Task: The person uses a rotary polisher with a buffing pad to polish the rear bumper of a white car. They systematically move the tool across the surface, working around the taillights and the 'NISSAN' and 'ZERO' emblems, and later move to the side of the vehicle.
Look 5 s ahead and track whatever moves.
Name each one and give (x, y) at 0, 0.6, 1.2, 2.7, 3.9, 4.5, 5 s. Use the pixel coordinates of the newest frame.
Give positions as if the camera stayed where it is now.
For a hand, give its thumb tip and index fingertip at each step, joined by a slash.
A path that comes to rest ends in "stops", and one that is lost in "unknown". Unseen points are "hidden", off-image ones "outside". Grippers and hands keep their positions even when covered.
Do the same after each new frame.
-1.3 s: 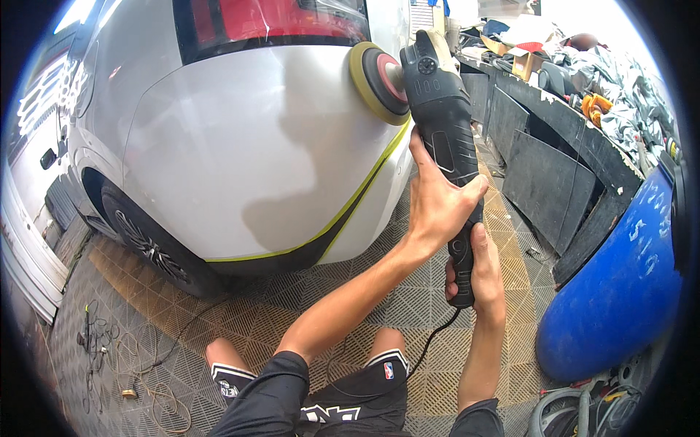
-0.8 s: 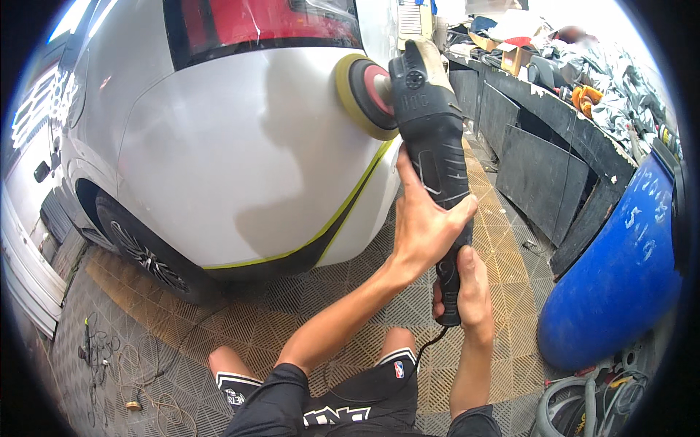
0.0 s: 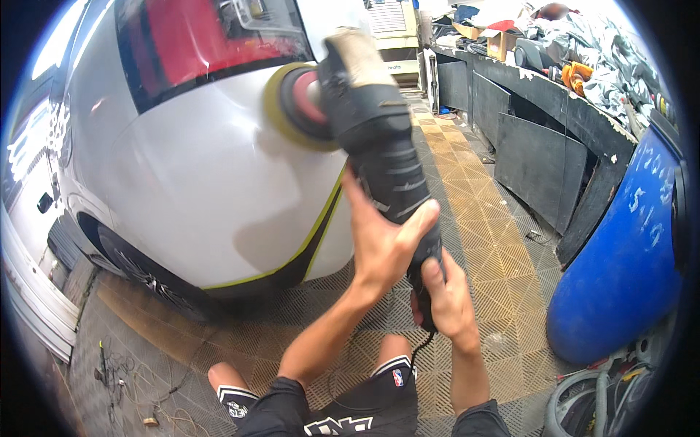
black rotary polisher with yellow buffing pad: (370, 131) (419, 158) (264, 215) (277, 260) (277, 255) (253, 290) (220, 293)
left hand: (433, 203)/(361, 154) (458, 229)/(400, 179) (332, 297)/(266, 244) (325, 318)/(314, 279) (260, 312)/(242, 278) (245, 327)/(237, 294) (230, 333)/(236, 301)
right hand: (428, 260)/(415, 259) (456, 272)/(434, 290) (331, 336)/(349, 307) (315, 335)/(335, 308) (302, 342)/(323, 323) (250, 332)/(262, 310) (235, 332)/(237, 298)

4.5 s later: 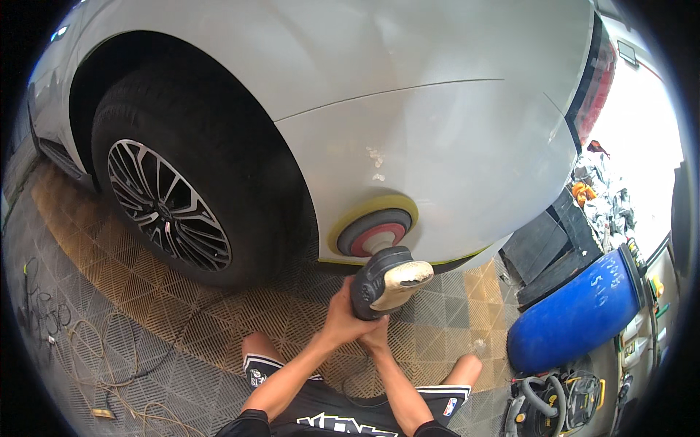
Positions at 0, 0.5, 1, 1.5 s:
black rotary polisher with yellow buffing pad: (381, 273) (325, 270) (405, 290) (469, 230)
left hand: (387, 317)/(367, 276) (360, 325)/(349, 283) (412, 331)/(405, 296) (493, 291)/(474, 246)
right hand: (344, 320)/(361, 295) (333, 321)/(360, 281) (377, 320)/(403, 302) (453, 282)/(481, 255)

